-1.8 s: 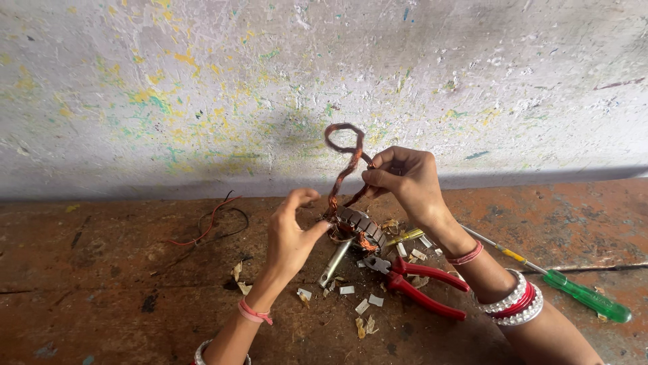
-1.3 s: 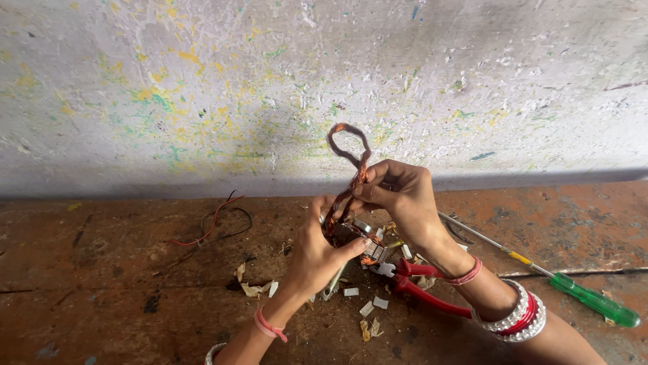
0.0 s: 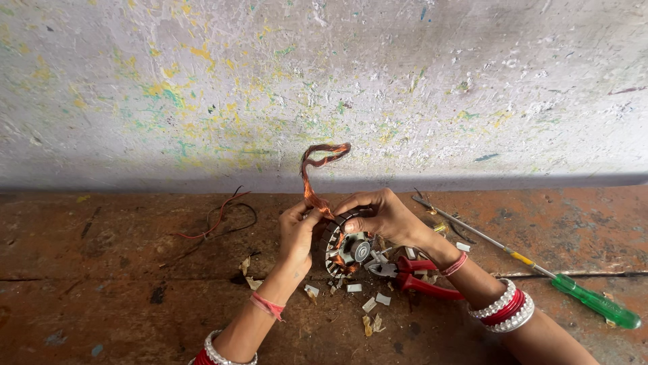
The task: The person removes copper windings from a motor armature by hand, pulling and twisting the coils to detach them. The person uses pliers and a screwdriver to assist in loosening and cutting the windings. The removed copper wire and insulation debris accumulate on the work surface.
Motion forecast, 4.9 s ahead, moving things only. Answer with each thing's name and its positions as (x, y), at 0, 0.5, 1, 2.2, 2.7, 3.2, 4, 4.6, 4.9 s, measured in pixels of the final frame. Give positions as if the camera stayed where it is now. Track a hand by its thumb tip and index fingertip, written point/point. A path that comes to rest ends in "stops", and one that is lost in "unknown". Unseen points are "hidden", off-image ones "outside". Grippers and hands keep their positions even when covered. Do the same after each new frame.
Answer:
copper wire coil: (309, 180) (320, 171) (292, 170) (286, 191) (292, 180) (293, 179) (286, 188) (290, 185) (283, 186)
motor armature with shaft: (348, 244) (353, 241) (359, 235) (357, 226) (360, 229) (359, 232) (360, 226) (358, 231) (358, 232)
left hand: (323, 210)/(328, 203) (347, 222)/(344, 213) (307, 198)/(317, 207) (331, 218)/(331, 210) (334, 214)/(336, 207) stops
right hand: (347, 229)/(335, 214) (356, 228)/(351, 211) (365, 217)/(359, 203) (371, 213)/(359, 201) (368, 216)/(356, 203) (364, 218)/(360, 206) (367, 216)/(361, 204) (363, 213)/(362, 213) (362, 218)/(361, 213)

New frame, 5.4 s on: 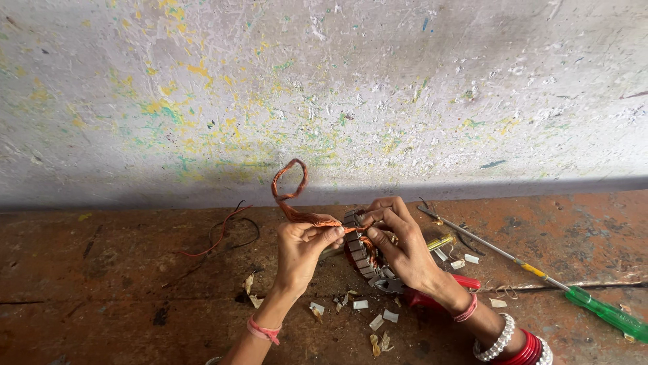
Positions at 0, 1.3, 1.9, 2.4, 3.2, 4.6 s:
copper wire coil: (287, 207) (342, 188) (305, 201) (326, 198) (333, 201) (358, 205)
motor armature with shaft: (364, 246) (363, 256) (363, 256) (363, 256) (359, 259) (390, 244)
left hand: (338, 230)/(340, 225) (342, 230)/(349, 217) (337, 228)/(339, 224) (340, 233)/(342, 226) (338, 230)/(338, 224) (366, 236)/(373, 225)
right hand: (369, 232)/(365, 227) (384, 216)/(377, 211) (371, 233)/(367, 222) (372, 225)/(369, 222) (367, 240)/(364, 228) (390, 256)/(378, 202)

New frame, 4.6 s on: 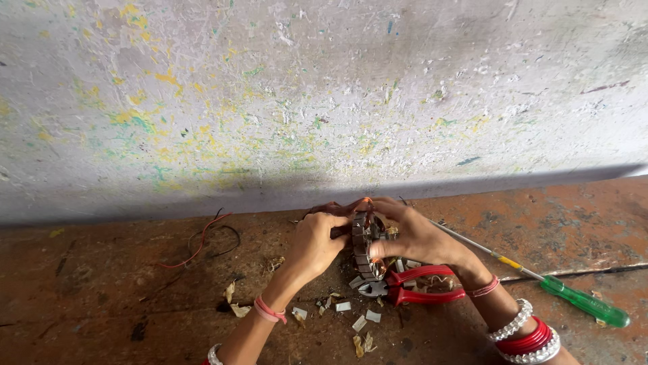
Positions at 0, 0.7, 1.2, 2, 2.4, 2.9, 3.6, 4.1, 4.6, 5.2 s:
small yellow screwdriver: (402, 245) (402, 245) (402, 245) (402, 245) (407, 249) (417, 242) (439, 202) (431, 212) (410, 230) (457, 214)
left hand: (346, 238)/(353, 227) (342, 235)/(347, 227) (341, 227)/(341, 221) (345, 230)/(347, 229) (336, 235)/(335, 223) (355, 233)/(353, 229) (344, 233)/(330, 232) (372, 250)/(356, 219) (371, 250)/(360, 221) (373, 252)/(361, 237)
right hand: (369, 257)/(356, 204) (368, 226)/(364, 219) (369, 223)/(367, 215) (376, 224)/(372, 216) (409, 252)/(399, 245) (418, 242)/(415, 233) (435, 194)/(434, 196) (422, 203)/(423, 205) (395, 220)/(396, 228) (450, 199)/(458, 212)

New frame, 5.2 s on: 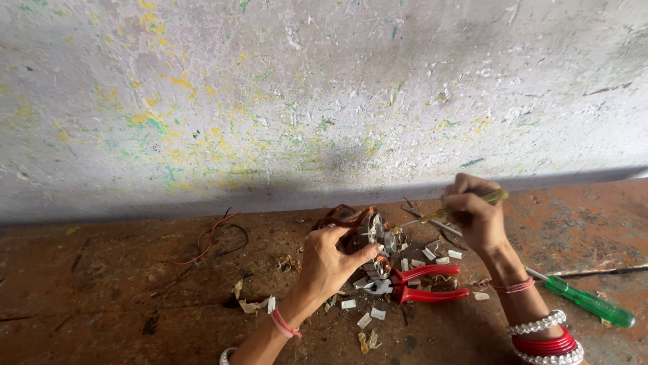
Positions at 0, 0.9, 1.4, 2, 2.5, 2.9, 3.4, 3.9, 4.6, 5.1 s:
copper wire coil: (340, 214) (344, 210) (330, 198) (327, 187) (330, 192) (325, 183) (318, 180) (289, 179) (304, 183) (273, 206)
small yellow screwdriver: (458, 207) hidden hidden hidden hidden hidden hidden hidden (404, 253) (404, 253)
left hand: (378, 249)/(366, 234) (347, 235)/(348, 228) (341, 236)/(341, 226) (346, 225)/(345, 222) (352, 230)/(350, 224) (346, 221)/(345, 219) (351, 226)/(349, 222) (328, 206)/(328, 206) (342, 222)/(340, 219) (307, 221)/(299, 231)
right hand: (454, 197)/(461, 210) (379, 228)/(375, 221) (380, 231)/(378, 228) (376, 227)/(375, 221) (375, 227)/(375, 221) (376, 228)/(375, 222) (374, 229)/(373, 224) (386, 216)/(378, 209) (404, 209)/(396, 191) (419, 263)/(404, 249)

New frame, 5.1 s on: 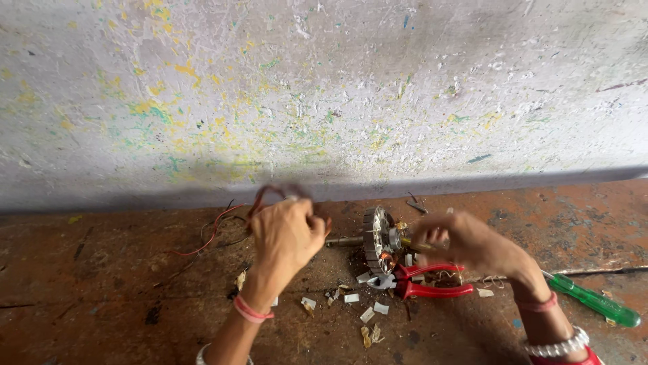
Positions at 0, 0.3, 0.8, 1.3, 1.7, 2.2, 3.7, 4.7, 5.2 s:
copper wire coil: (278, 197) (248, 220) (252, 219) (252, 219) (252, 219) (252, 219) (266, 230) (316, 266) (481, 317)
red-handled pliers: (415, 283) (415, 281) (427, 280) (398, 208) (395, 200) (388, 208) (452, 275) (468, 284) (468, 284)
left hand: (312, 213)/(304, 223) (307, 214)/(303, 216) (345, 233)/(347, 224) (340, 226)/(338, 222) (342, 225)/(341, 221) (342, 224)/(340, 220) (301, 251)/(305, 232) (277, 226)/(277, 218) (343, 250)/(341, 223)
right hand: (425, 258)/(410, 243) (422, 296)/(409, 270) (451, 292)/(437, 285) (424, 187)/(395, 185) (423, 183)/(389, 174) (392, 196)/(400, 187) (460, 307)/(447, 257) (316, 295)/(309, 222) (489, 293)/(481, 291)

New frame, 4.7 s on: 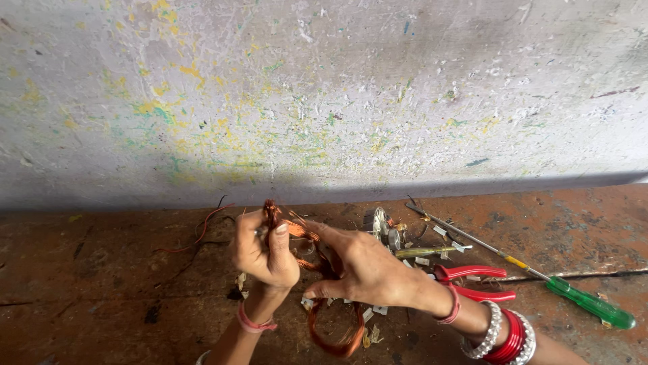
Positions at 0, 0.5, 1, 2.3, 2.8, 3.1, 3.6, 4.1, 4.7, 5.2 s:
copper wire coil: (316, 266) (478, 317) hidden hidden hidden hidden hidden hidden hidden hidden
motor armature with shaft: (378, 232) (378, 232) (377, 244) (362, 247) (353, 243) (356, 243) (357, 244) stops
left hand: (278, 226)/(277, 218) (343, 250)/(341, 224) (362, 237)/(355, 236) (340, 244)/(327, 250) (356, 234)/(353, 215) (361, 242)/(353, 224) (360, 236)/(355, 219) (355, 232)/(351, 222) (348, 235)/(341, 213) (367, 246)/(358, 214)
right hand: (316, 294)/(309, 222) (486, 294)/(478, 292) (494, 312)/(469, 271) (383, 257)/(374, 217) (369, 250)/(372, 220) (368, 247)/(372, 214) (367, 239)/(364, 210) (362, 240)/(358, 213) (372, 248)/(379, 226) (385, 237)/(383, 231)

